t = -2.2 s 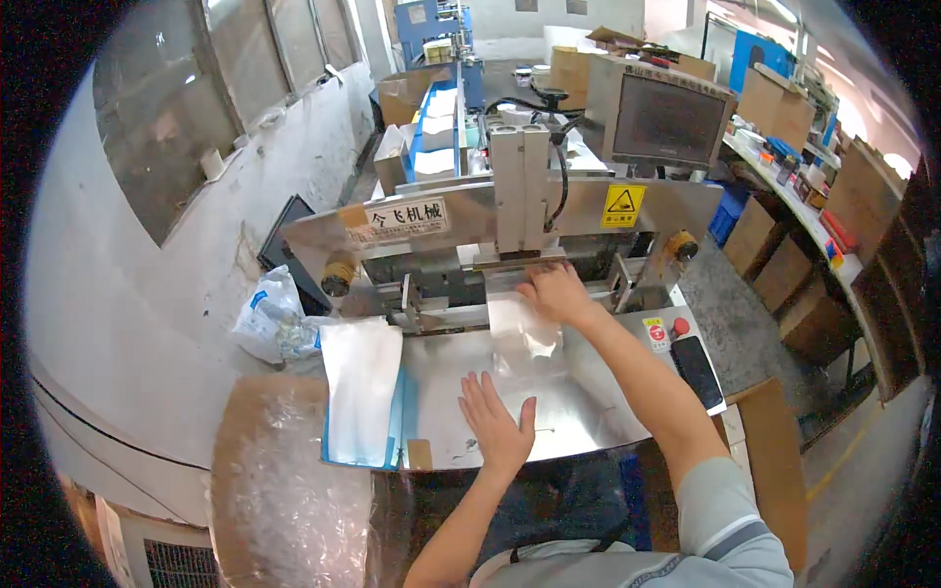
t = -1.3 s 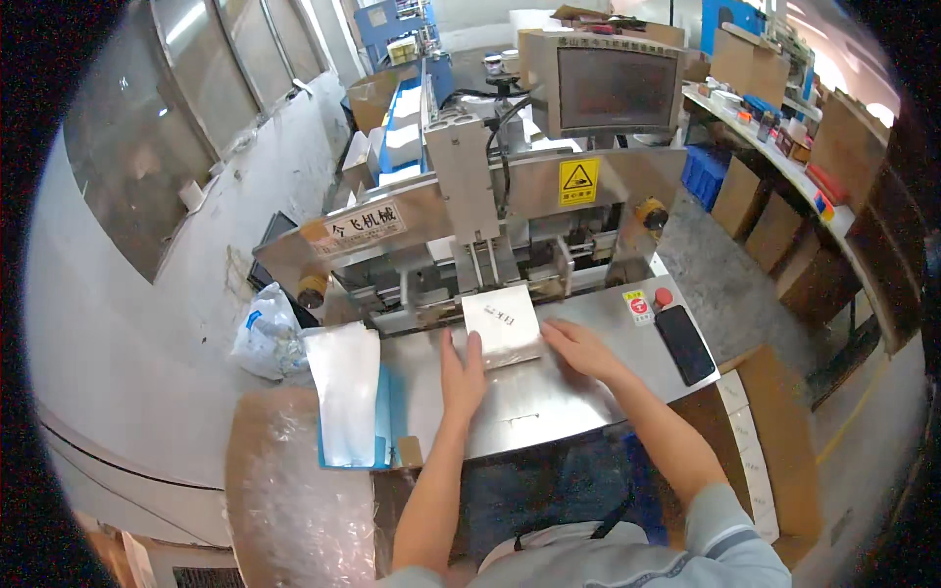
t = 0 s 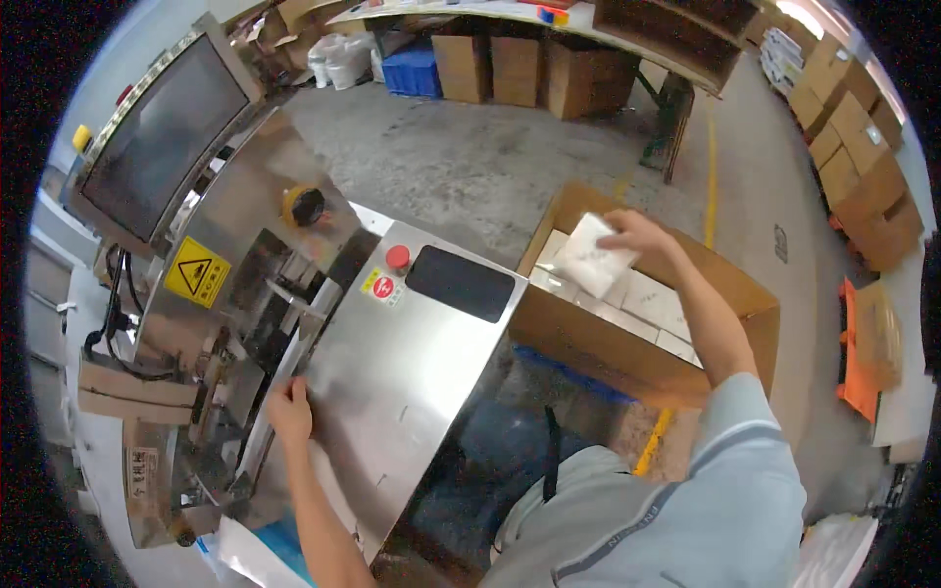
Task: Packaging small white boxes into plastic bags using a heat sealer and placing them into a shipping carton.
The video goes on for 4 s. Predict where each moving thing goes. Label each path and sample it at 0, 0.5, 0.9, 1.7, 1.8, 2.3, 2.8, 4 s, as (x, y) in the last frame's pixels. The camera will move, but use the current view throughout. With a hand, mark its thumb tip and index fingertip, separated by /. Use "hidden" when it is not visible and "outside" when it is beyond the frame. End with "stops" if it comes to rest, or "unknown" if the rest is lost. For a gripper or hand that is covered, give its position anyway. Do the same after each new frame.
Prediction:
clear plastic bag 2: hidden hidden hidden (280, 532) (371, 519) (431, 519) (426, 512) (281, 394)
left hand: (304, 380)/(300, 385) (272, 558)/(274, 555) outside (302, 553)/(296, 540) (360, 543)/(353, 529) (419, 513)/(431, 520) (442, 514)/(416, 488) (261, 392)/(255, 387)
right hand: (604, 244)/(606, 228) (545, 268)/(542, 258) (558, 244)/(553, 237) (430, 389)/(397, 342) (405, 457)/(356, 410) (412, 495)/(408, 488) (442, 501)/(437, 489) (279, 359)/(278, 348)

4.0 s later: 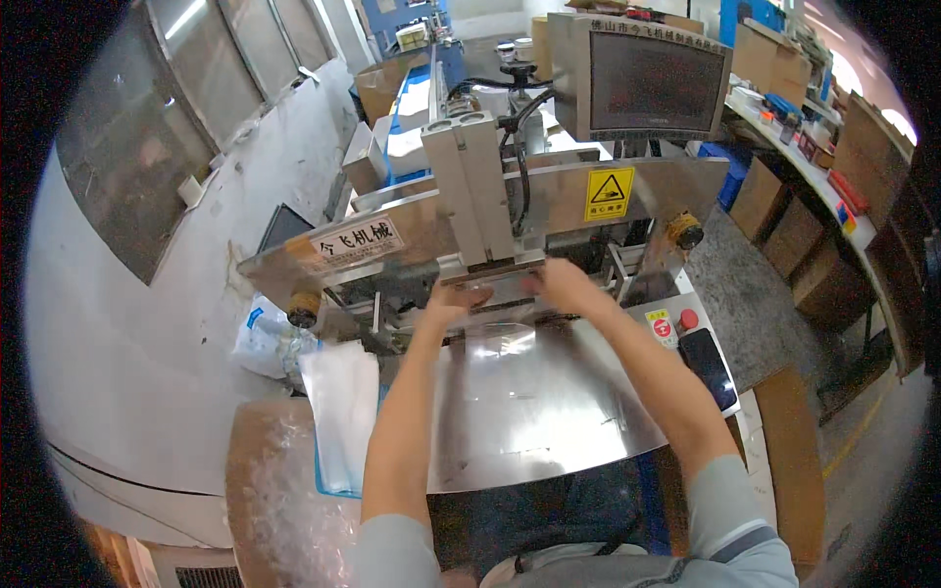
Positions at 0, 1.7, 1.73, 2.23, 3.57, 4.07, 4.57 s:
white printed box 2: hidden (514, 348) (514, 348) (514, 348) (775, 435) (759, 407) (759, 407)
clear plastic bag 2: (501, 312) (513, 351) (513, 351) (513, 351) (777, 435) hidden hidden
left hand: (487, 294)/(480, 285) (529, 422)/(479, 401) (529, 423)/(480, 402) (506, 401)/(466, 382) (504, 367)/(504, 364) (337, 425)/(338, 418) (331, 395)/(325, 394)
right hand: (530, 289)/(532, 280) (536, 303)/(539, 277) (543, 305)/(547, 279) (574, 367)/(576, 348) (782, 434)/(796, 411) (776, 430)/(786, 428) (755, 422)/(758, 420)

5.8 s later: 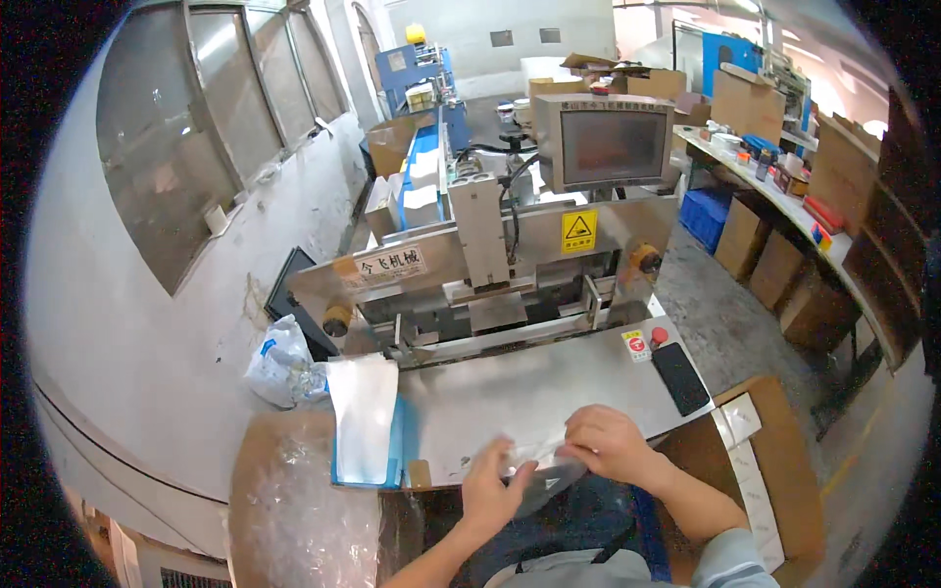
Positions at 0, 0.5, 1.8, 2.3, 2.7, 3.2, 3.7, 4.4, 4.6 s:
white printed box 3: hidden hidden hidden hidden hidden (511, 358) (510, 361) (610, 422) (731, 407)
clear plastic bag 3: (541, 465) (552, 473) (511, 361) (509, 358) (510, 355) (511, 361) (510, 364) (610, 420) (731, 407)
left hand: (532, 458)/(520, 448) (531, 475)/(526, 469) (539, 432)/(515, 408) (541, 430)/(515, 409) (527, 426)/(484, 404) (520, 423)/(480, 404) (488, 375)/(466, 370) (482, 342)/(491, 344) (481, 334)/(484, 336)
right hand: (569, 454)/(579, 446) (584, 474)/(591, 469) (519, 350)/(518, 320) (517, 342)/(519, 315) (511, 330)/(516, 309) (542, 344)/(547, 323) (549, 361)/(555, 356) (630, 425)/(643, 386) (744, 420)/(767, 386)

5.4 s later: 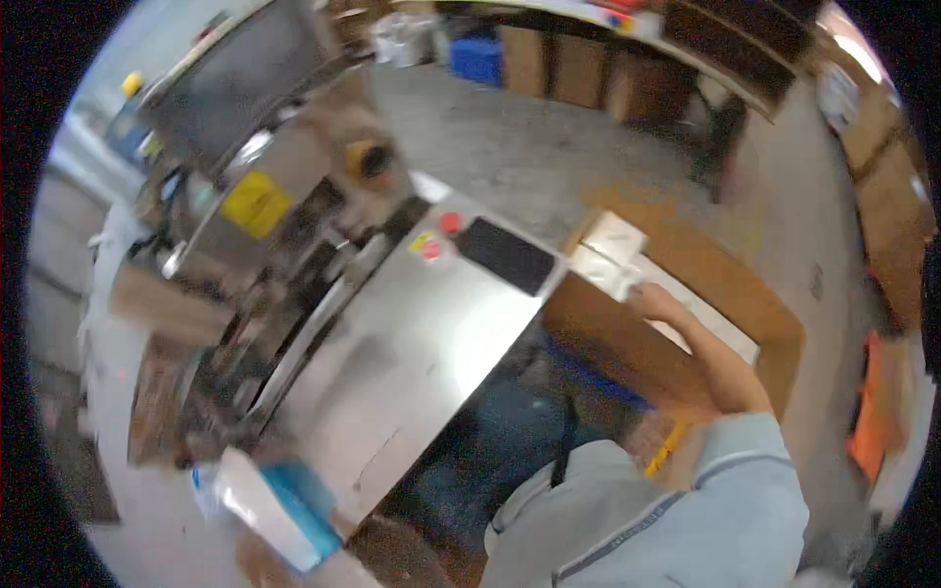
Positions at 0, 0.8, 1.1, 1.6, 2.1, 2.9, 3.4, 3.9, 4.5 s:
clear plastic bag 4: hidden (222, 488) (377, 471) (429, 484) (434, 472) (352, 393) (300, 354) stops
left hand: outside (228, 519)/(228, 516) (382, 496)/(375, 476) (416, 496)/(413, 482) (431, 481)/(402, 461) (325, 401)/(327, 399) (281, 341)/(272, 335) (396, 419)/(359, 414) (390, 421)/(346, 420)
right hand: (631, 307)/(639, 302) (579, 257)/(569, 241) (412, 438)/(360, 359) (443, 463)/(442, 456) (445, 466)/(442, 451) (361, 348)/(369, 341) (316, 342)/(313, 325) (316, 345)/(295, 318) (299, 327)/(293, 309)

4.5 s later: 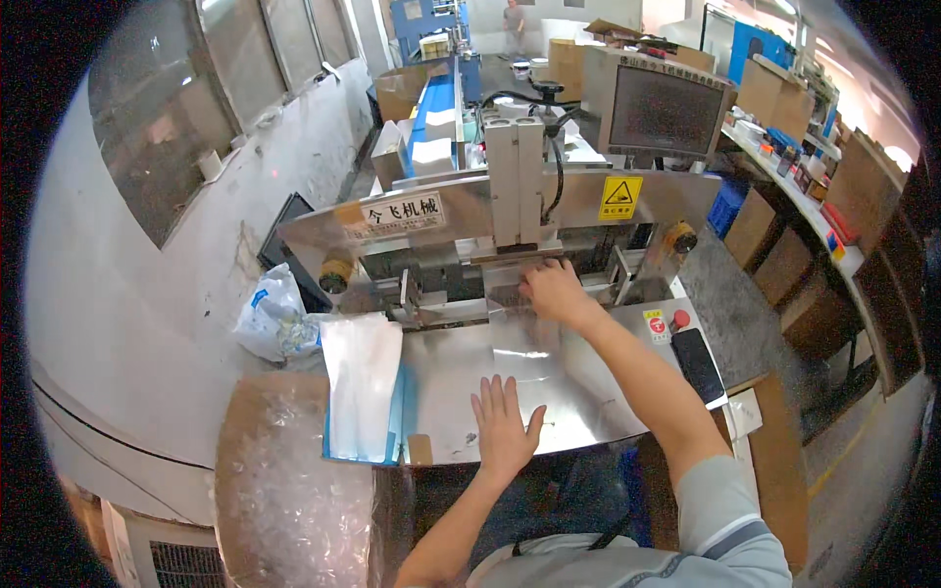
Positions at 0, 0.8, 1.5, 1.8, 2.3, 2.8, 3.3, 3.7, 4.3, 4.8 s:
white printed box 4: hidden (527, 333) (531, 348) (590, 405) (779, 430) (748, 456) stops
clear plastic bag 4: (520, 316) (527, 335) (531, 348) (591, 402) (779, 430) hidden hidden hidden hidden hidden
clear plastic bag 5: hidden hidden hidden hidden hidden hidden hidden (343, 338) (570, 461) (566, 461)
left hand: (545, 410)/(513, 382) (528, 405)/(486, 379) (511, 350)/(500, 346) (504, 338)/(497, 336) (539, 316)/(525, 318) (385, 394)/(392, 375) (302, 388)/(296, 380) (329, 350)/(327, 349) (546, 455)/(547, 454) (568, 463)/(572, 440)
right hand: (531, 292)/(535, 277) (582, 340)/(585, 318) (552, 343)/(557, 328) (605, 410)/(613, 366) (781, 445)/(804, 413) (751, 463)/(766, 450) (746, 402)/(742, 396) (754, 396)/(753, 383) (591, 431)/(596, 425) (583, 455)/(586, 448)

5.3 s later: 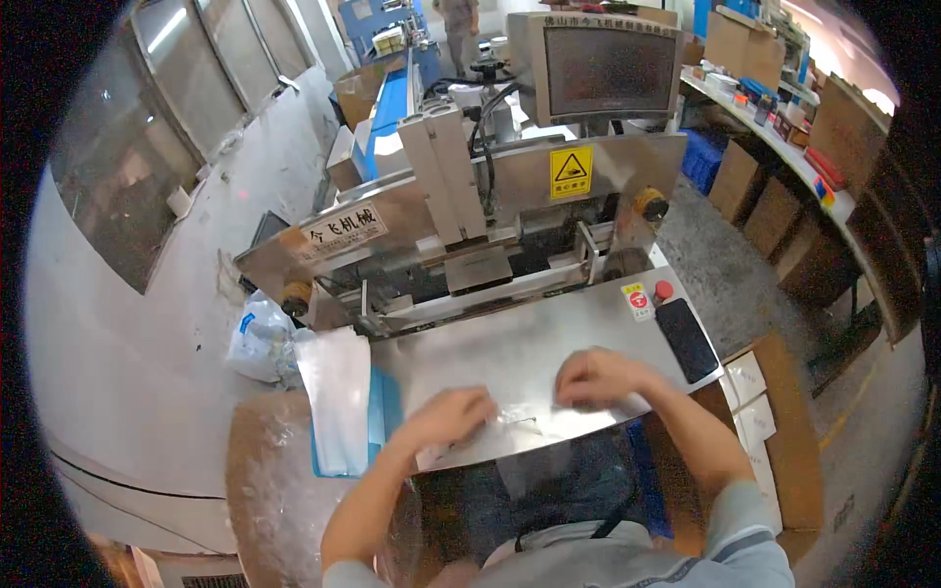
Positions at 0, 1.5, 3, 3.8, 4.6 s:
white printed box 5: hidden hidden (494, 324) (666, 380) (750, 472)
clear plastic bag 5: (526, 429) (493, 318) (494, 327) (666, 380) hidden
left hand: (493, 407)/(488, 411) (538, 405)/(507, 379) (471, 323)/(448, 320) (433, 291)/(440, 289) (258, 436)/(253, 427)
right hand: (567, 399)/(568, 398) (498, 291)/(495, 263) (520, 315)/(542, 293) (698, 400)/(714, 352) (746, 469)/(749, 463)

